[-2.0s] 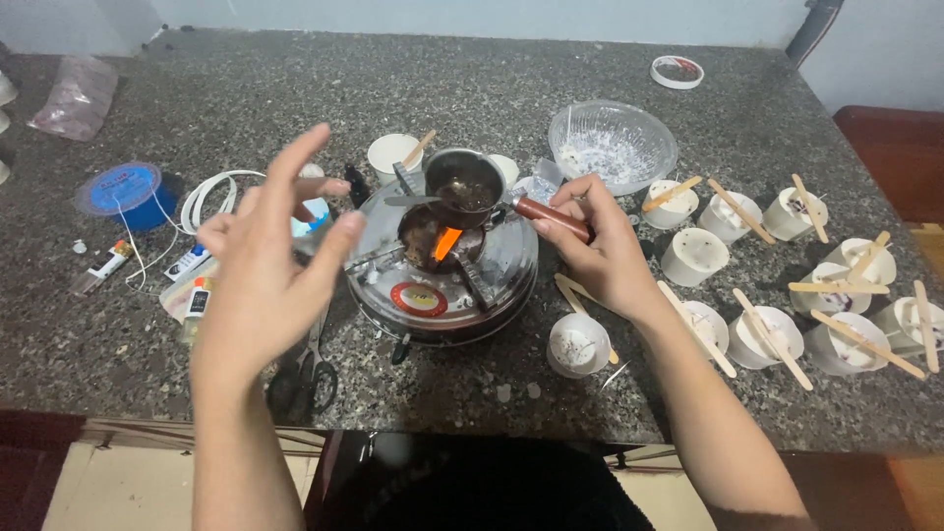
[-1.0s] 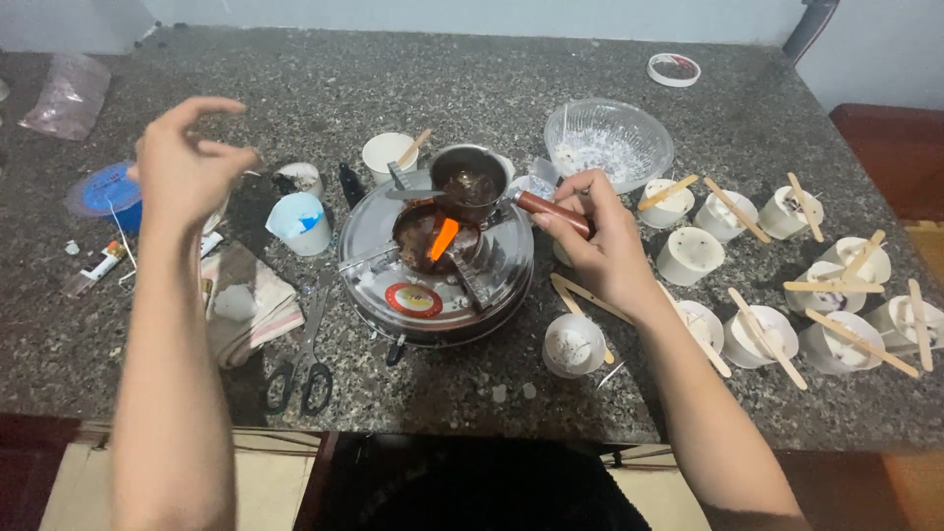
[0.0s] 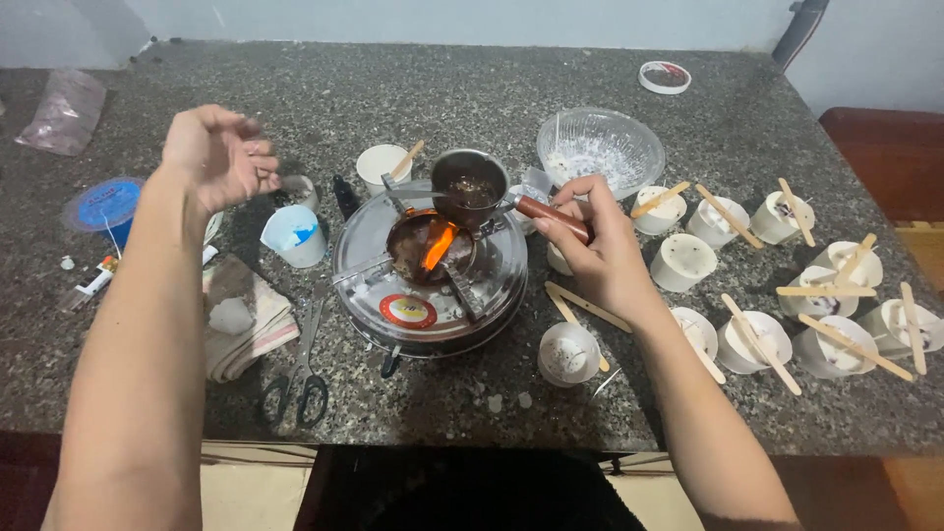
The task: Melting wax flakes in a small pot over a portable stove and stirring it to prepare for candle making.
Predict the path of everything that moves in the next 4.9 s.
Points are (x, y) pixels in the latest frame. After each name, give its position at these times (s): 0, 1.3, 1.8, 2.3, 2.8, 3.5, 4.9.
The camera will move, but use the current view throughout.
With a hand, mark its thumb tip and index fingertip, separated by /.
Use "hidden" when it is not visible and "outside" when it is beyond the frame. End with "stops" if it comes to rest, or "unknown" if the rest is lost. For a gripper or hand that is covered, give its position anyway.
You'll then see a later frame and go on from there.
small steel pot with wooden handle: (469, 186) (469, 188) (467, 188) (468, 188) (468, 187) (462, 185) (439, 221)
thin metal stirring spoon: (428, 195) (429, 198) (426, 199) (426, 199) (425, 196) (419, 200) (401, 233)
left hand: (243, 124)/(233, 129) (269, 158)/(277, 156) (272, 161)/(262, 155) (276, 180)/(274, 170) (282, 179)/(270, 171) (193, 134)/(198, 157) (374, 206)/(399, 229)
right hand: (542, 219)/(558, 212) (540, 226)/(557, 207) (540, 226)/(555, 207) (537, 226)/(554, 208) (538, 226)/(554, 207) (534, 222)/(552, 209) (522, 250)/(531, 225)

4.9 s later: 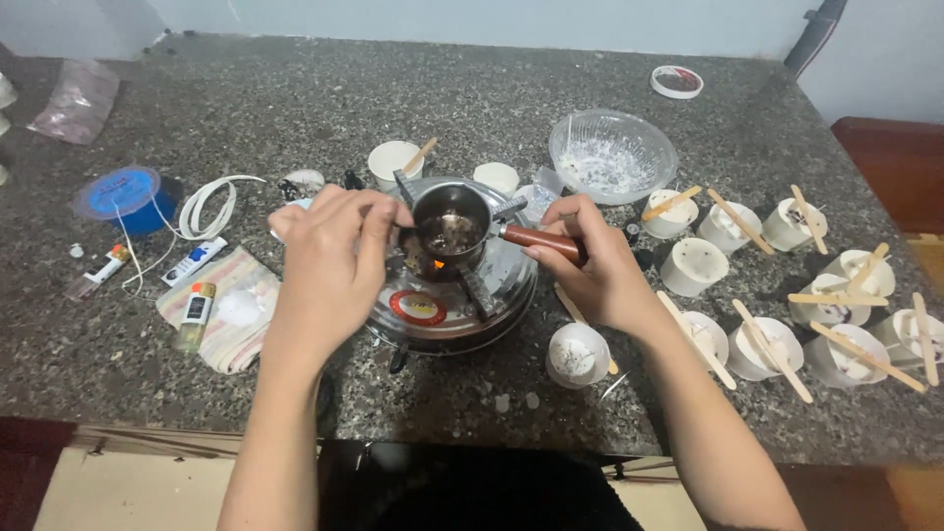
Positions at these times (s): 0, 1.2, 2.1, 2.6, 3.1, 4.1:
small steel pot with wooden handle: (451, 220) (448, 213) (423, 293) stops
thin metal stirring spoon: (416, 230) (421, 223) (391, 259) (391, 253) (399, 272) (399, 275)
left hand: (390, 202)/(413, 226) (394, 196)/(420, 225) (387, 205)/(395, 262) (376, 204)/(390, 249) (397, 224)/(401, 275) (397, 225)/(398, 279)
right hand: (534, 251)/(544, 226) (534, 252)/(545, 241) (524, 290)/(537, 295) (521, 289)/(529, 292) (524, 288)/(532, 293) (525, 289)/(536, 296)

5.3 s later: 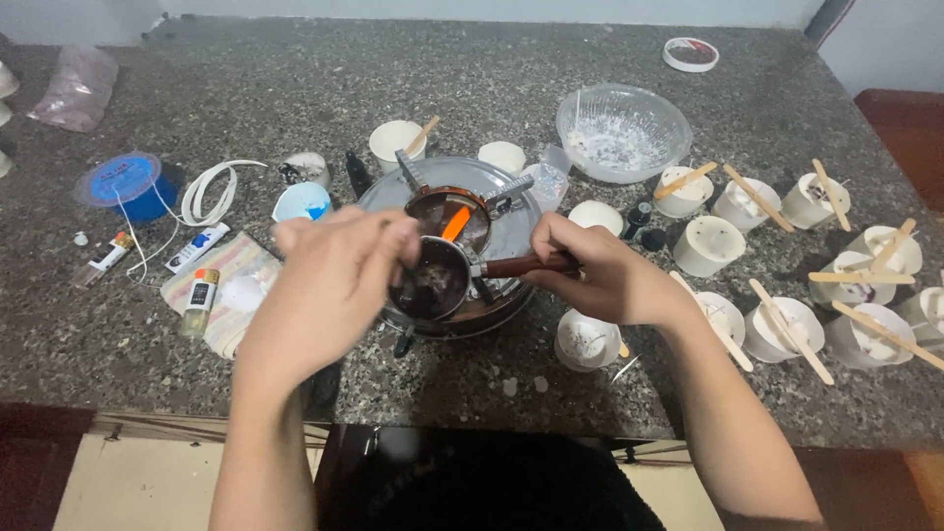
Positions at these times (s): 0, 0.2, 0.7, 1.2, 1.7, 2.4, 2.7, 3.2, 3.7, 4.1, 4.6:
thin metal stirring spoon: hidden hidden (393, 255) (413, 272) (398, 250) (414, 268) (410, 263) hidden hidden hidden hidden
left hand: (398, 226)/(409, 279) (413, 218)/(425, 274) (381, 209)/(389, 258) (402, 221)/(410, 285) (380, 202)/(399, 252) (400, 209)/(409, 270) (395, 208)/(405, 267) (390, 201)/(409, 257) (408, 221)/(416, 259) (407, 231)/(405, 264) (391, 235)/(399, 284)

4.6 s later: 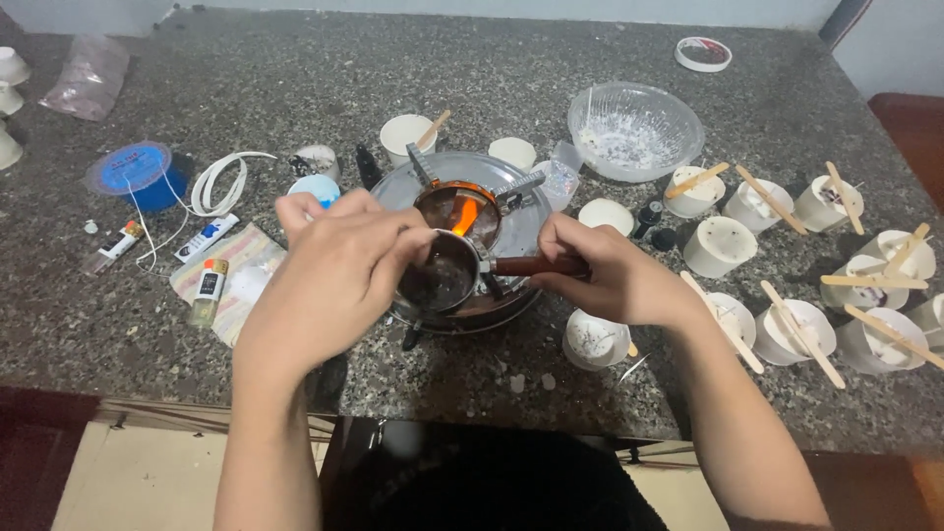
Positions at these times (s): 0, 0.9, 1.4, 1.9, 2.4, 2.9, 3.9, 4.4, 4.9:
left hand: (406, 229)/(412, 279) (423, 238)/(415, 284) (394, 208)/(396, 261) (423, 241)/(412, 296) (408, 221)/(399, 281) (438, 261)/(427, 308) (415, 240)/(413, 290) (414, 239)/(405, 296) (398, 228)/(389, 288)
right hand: (538, 280)/(565, 269) (536, 280)/(558, 268) (536, 280)/(545, 260) (537, 280)/(539, 253) (536, 282)/(538, 260) (536, 284)/(538, 260) (533, 287)/(545, 264) (533, 283)/(565, 266) (530, 287)/(566, 268)

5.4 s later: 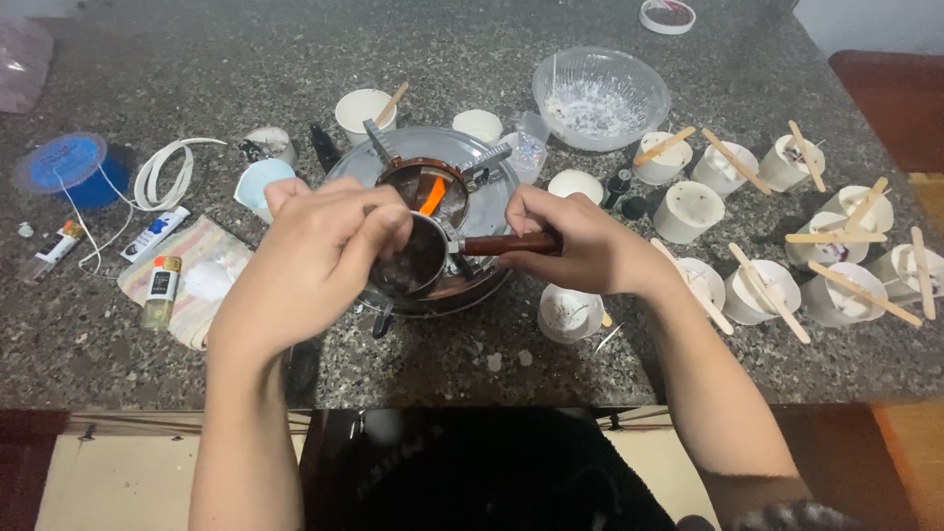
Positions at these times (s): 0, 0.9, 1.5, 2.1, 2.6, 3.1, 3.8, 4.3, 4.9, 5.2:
small steel pot with wooden handle: (409, 254) (406, 250) (403, 251) (414, 187) (429, 162) (444, 144) (451, 126) (454, 133) stops
thin metal stirring spoon: hidden hidden (358, 210) (348, 177) (389, 154) (382, 123) (403, 109) (399, 112) (415, 113) (413, 110)
black-handled scissors: (302, 354) (302, 354) (302, 354) (302, 354) (302, 354) (274, 355) (315, 274) (379, 286) (379, 273) (375, 272)
left hand: (386, 203)/(378, 266) (377, 192)/(372, 252) (329, 165)/(362, 171) (334, 279)/(331, 278) (295, 370)/(265, 350) (300, 408)/(271, 363) (324, 294)/(324, 245) (367, 232)/(357, 220) (351, 226)/(348, 227) (352, 222)/(351, 221)
right hand: (499, 259)/(532, 240) (505, 254)/(515, 241) (504, 247)/(510, 254) (519, 205)/(525, 216) (534, 189)/(532, 199) (550, 171)/(543, 176) (558, 159)/(552, 168) (560, 163)/(551, 169) (561, 156)/(555, 164) (561, 157)/(552, 161)

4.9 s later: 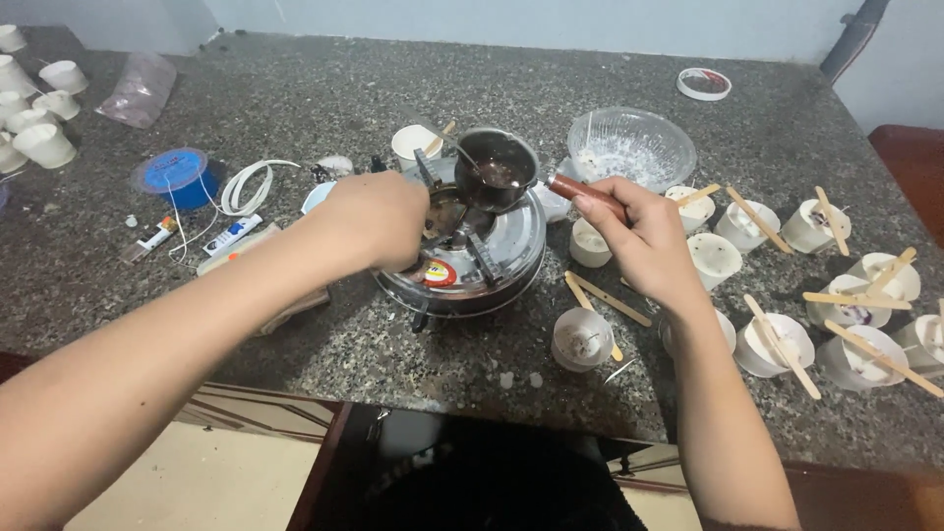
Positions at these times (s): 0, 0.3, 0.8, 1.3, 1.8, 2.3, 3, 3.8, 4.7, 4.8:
small steel pot with wooden handle: (496, 168) (496, 168) (492, 174) (480, 171) (489, 168) (499, 163) (501, 158) (501, 161) (470, 191) (466, 198)
thin metal stirring spoon: (460, 152) (459, 150) (450, 152) (439, 149) (446, 148) (462, 143) (467, 142) (470, 149) (436, 183) (434, 191)
black-handled scissors: (416, 268) (412, 268) (358, 264) (321, 304) (246, 273) (425, 226) (432, 218) (437, 220) (275, 287) (280, 301)
left hand: (395, 241)/(392, 242) (396, 238)/(395, 238) (360, 307)/(350, 292) (335, 349)/(327, 334) (281, 336)/(283, 310) (391, 249)/(397, 252) (395, 239)/(401, 244) (399, 240)/(407, 250) (265, 346)/(281, 336) (302, 358)/(304, 350)
right hand: (582, 198)/(578, 205) (583, 198)/(576, 202) (576, 202)/(572, 213) (560, 205)/(553, 212) (566, 201)/(560, 206) (574, 192)/(569, 199) (578, 192)/(573, 197) (578, 192)/(573, 197) (548, 212)/(540, 219) (544, 215)/(541, 231)

